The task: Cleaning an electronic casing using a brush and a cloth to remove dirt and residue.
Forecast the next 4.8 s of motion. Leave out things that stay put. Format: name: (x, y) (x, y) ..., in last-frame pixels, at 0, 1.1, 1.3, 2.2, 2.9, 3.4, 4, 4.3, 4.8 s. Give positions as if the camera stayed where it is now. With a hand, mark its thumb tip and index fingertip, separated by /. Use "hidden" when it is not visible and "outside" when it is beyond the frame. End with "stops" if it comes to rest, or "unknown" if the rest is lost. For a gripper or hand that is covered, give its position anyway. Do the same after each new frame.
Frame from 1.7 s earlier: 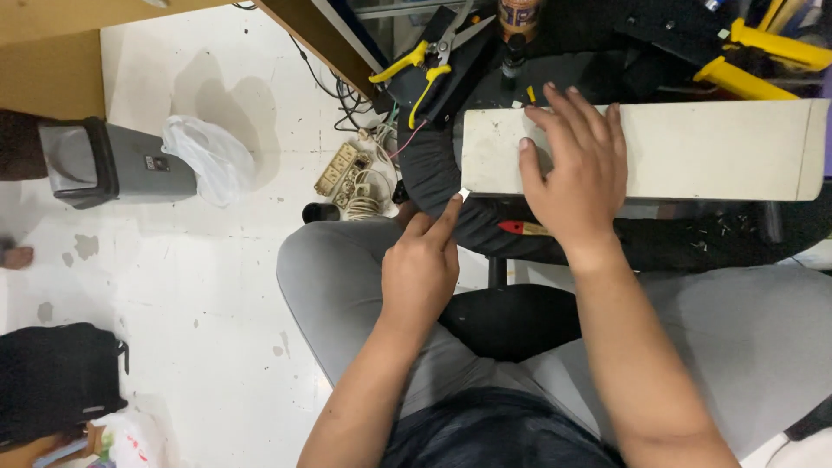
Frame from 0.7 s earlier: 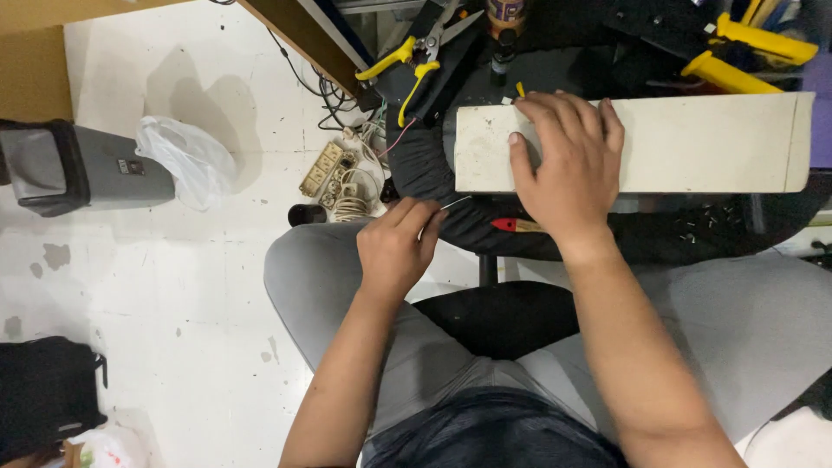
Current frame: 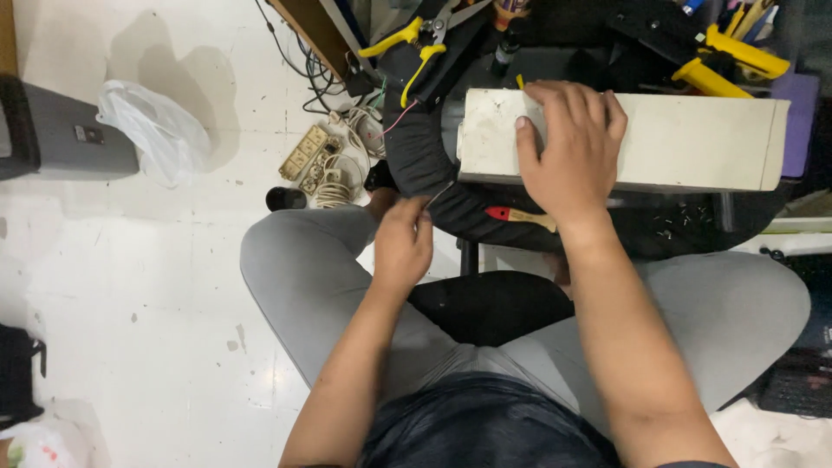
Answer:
small flat metal scraper: (435, 198) (479, 184) (483, 178) hidden hidden (491, 181) (492, 184) (514, 185) (454, 181)
left hand: (425, 215)/(434, 199) (473, 188)/(489, 198) (478, 180)/(493, 201) (467, 185)/(469, 209) (490, 178)/(503, 195) (492, 183)/(507, 189) (495, 187)/(498, 201) (513, 188)/(497, 191) (449, 192)/(448, 189)
right hand: (525, 121)/(527, 95) (524, 118)/(530, 93) (523, 116)/(527, 94) (524, 116)/(526, 93) (526, 116)/(531, 95) (527, 112)/(533, 94) (587, 122)/(577, 66) (692, 81)/(643, 47) (672, 82)/(644, 54)

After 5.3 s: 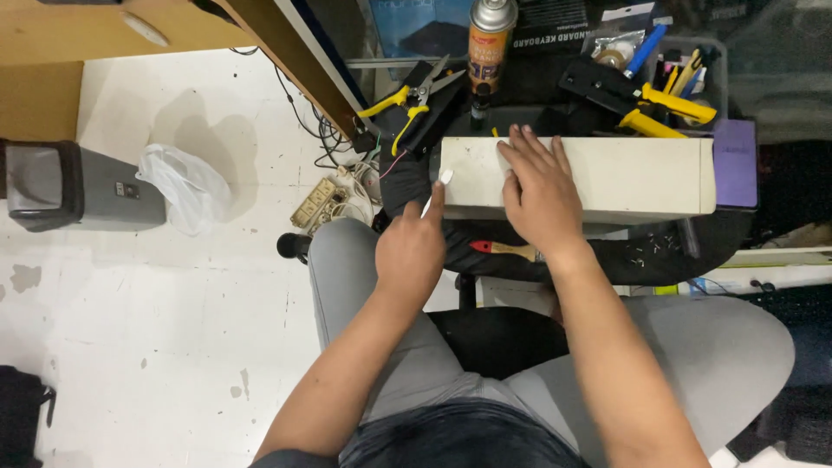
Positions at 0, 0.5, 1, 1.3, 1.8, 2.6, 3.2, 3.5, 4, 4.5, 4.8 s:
small flat metal scraper: (435, 192) (356, 209) (357, 243) (350, 235) (322, 243) (347, 245) (445, 163) (449, 163) (454, 172) (456, 162) (454, 174)
left hand: (425, 227)/(440, 187) (361, 239)/(351, 210) (356, 275)/(352, 247) (346, 263)/(341, 237) (316, 264)/(321, 242) (344, 262)/(345, 238) (445, 202)/(445, 166) (446, 202)/(448, 168) (452, 212)/(452, 177) (454, 198)/(454, 164) (454, 212)/(454, 177)
right hand: (509, 172)/(499, 145) (423, 187)/(475, 140) (442, 160)/(474, 92) (452, 174)/(487, 129) (364, 224)/(354, 170) (397, 251)/(403, 228) (524, 156)/(532, 119) (524, 156)/(531, 120) (521, 154)/(526, 124) (520, 156)/(520, 132) (518, 155)/(518, 132)

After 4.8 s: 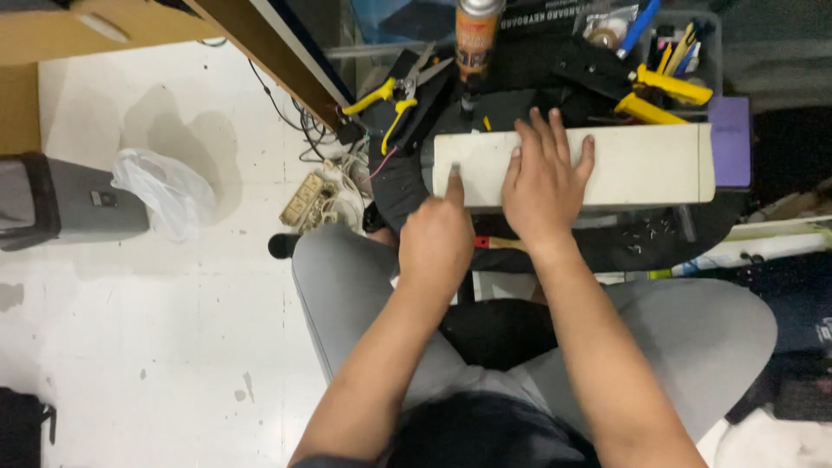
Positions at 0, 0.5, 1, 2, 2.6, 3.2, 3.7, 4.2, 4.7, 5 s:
small flat metal scraper: (454, 173) (467, 148) (407, 279) (505, 150) hidden hidden hidden hidden hidden hidden
left hand: (456, 213)/(453, 175) (465, 184)/(466, 151) (403, 305)/(401, 271) (497, 182)/(505, 147) (504, 180)/(507, 151) (498, 195)/(499, 163) (493, 196)/(495, 162) (494, 201)/(496, 167) (487, 198)/(487, 162) (485, 221)/(485, 189)
right hand: (519, 150)/(518, 125) (519, 150)/(517, 128) (456, 162)/(503, 119) (585, 149)/(613, 110) (582, 147)/(609, 117) (587, 144)/(613, 115) (586, 143)/(612, 115) stops

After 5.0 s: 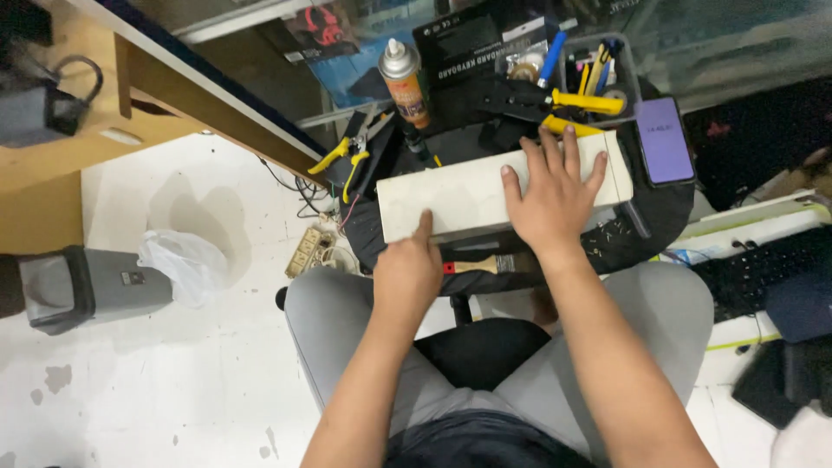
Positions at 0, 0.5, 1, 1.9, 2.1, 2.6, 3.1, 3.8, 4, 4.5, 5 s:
left hand: (430, 248)/(431, 219) (418, 214)/(421, 186) (403, 267)/(410, 237) (401, 207)/(410, 184) (388, 257)/(397, 232) (392, 205)/(400, 184) (385, 240)/(390, 214) (388, 197)/(397, 179) (378, 262)/(386, 239) (345, 273)/(349, 253) (389, 256)/(392, 219)
right hand: (507, 168)/(525, 142) (507, 171)/(525, 146) (506, 170)/(525, 147) (503, 172)/(522, 150) (503, 171)/(521, 148) (504, 169)/(523, 146) (506, 168)/(523, 145) (503, 167)/(521, 144) (502, 167)/(520, 145) (503, 172)/(521, 142) (422, 172)/(435, 172)

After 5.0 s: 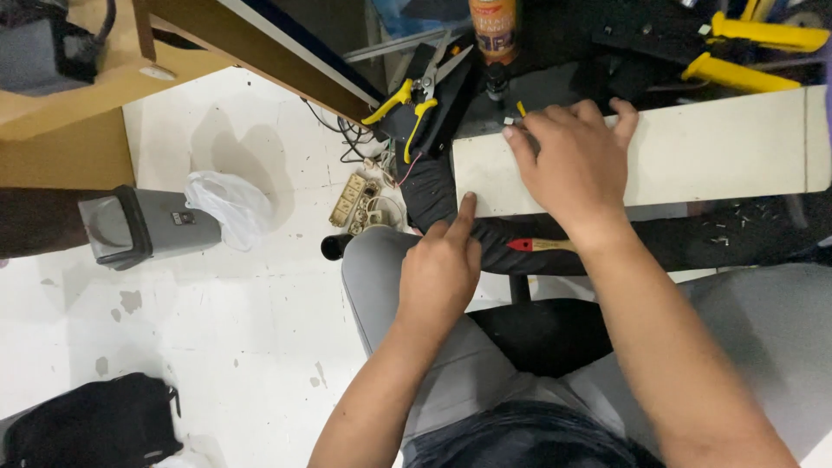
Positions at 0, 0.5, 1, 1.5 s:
left hand: (466, 241)/(470, 196) (477, 220)/(479, 178) (484, 236)/(487, 194) (490, 225)/(483, 198)
right hand: (512, 133)/(526, 131) (511, 137)/(525, 136) (514, 132)/(526, 139) (532, 121)/(537, 143)

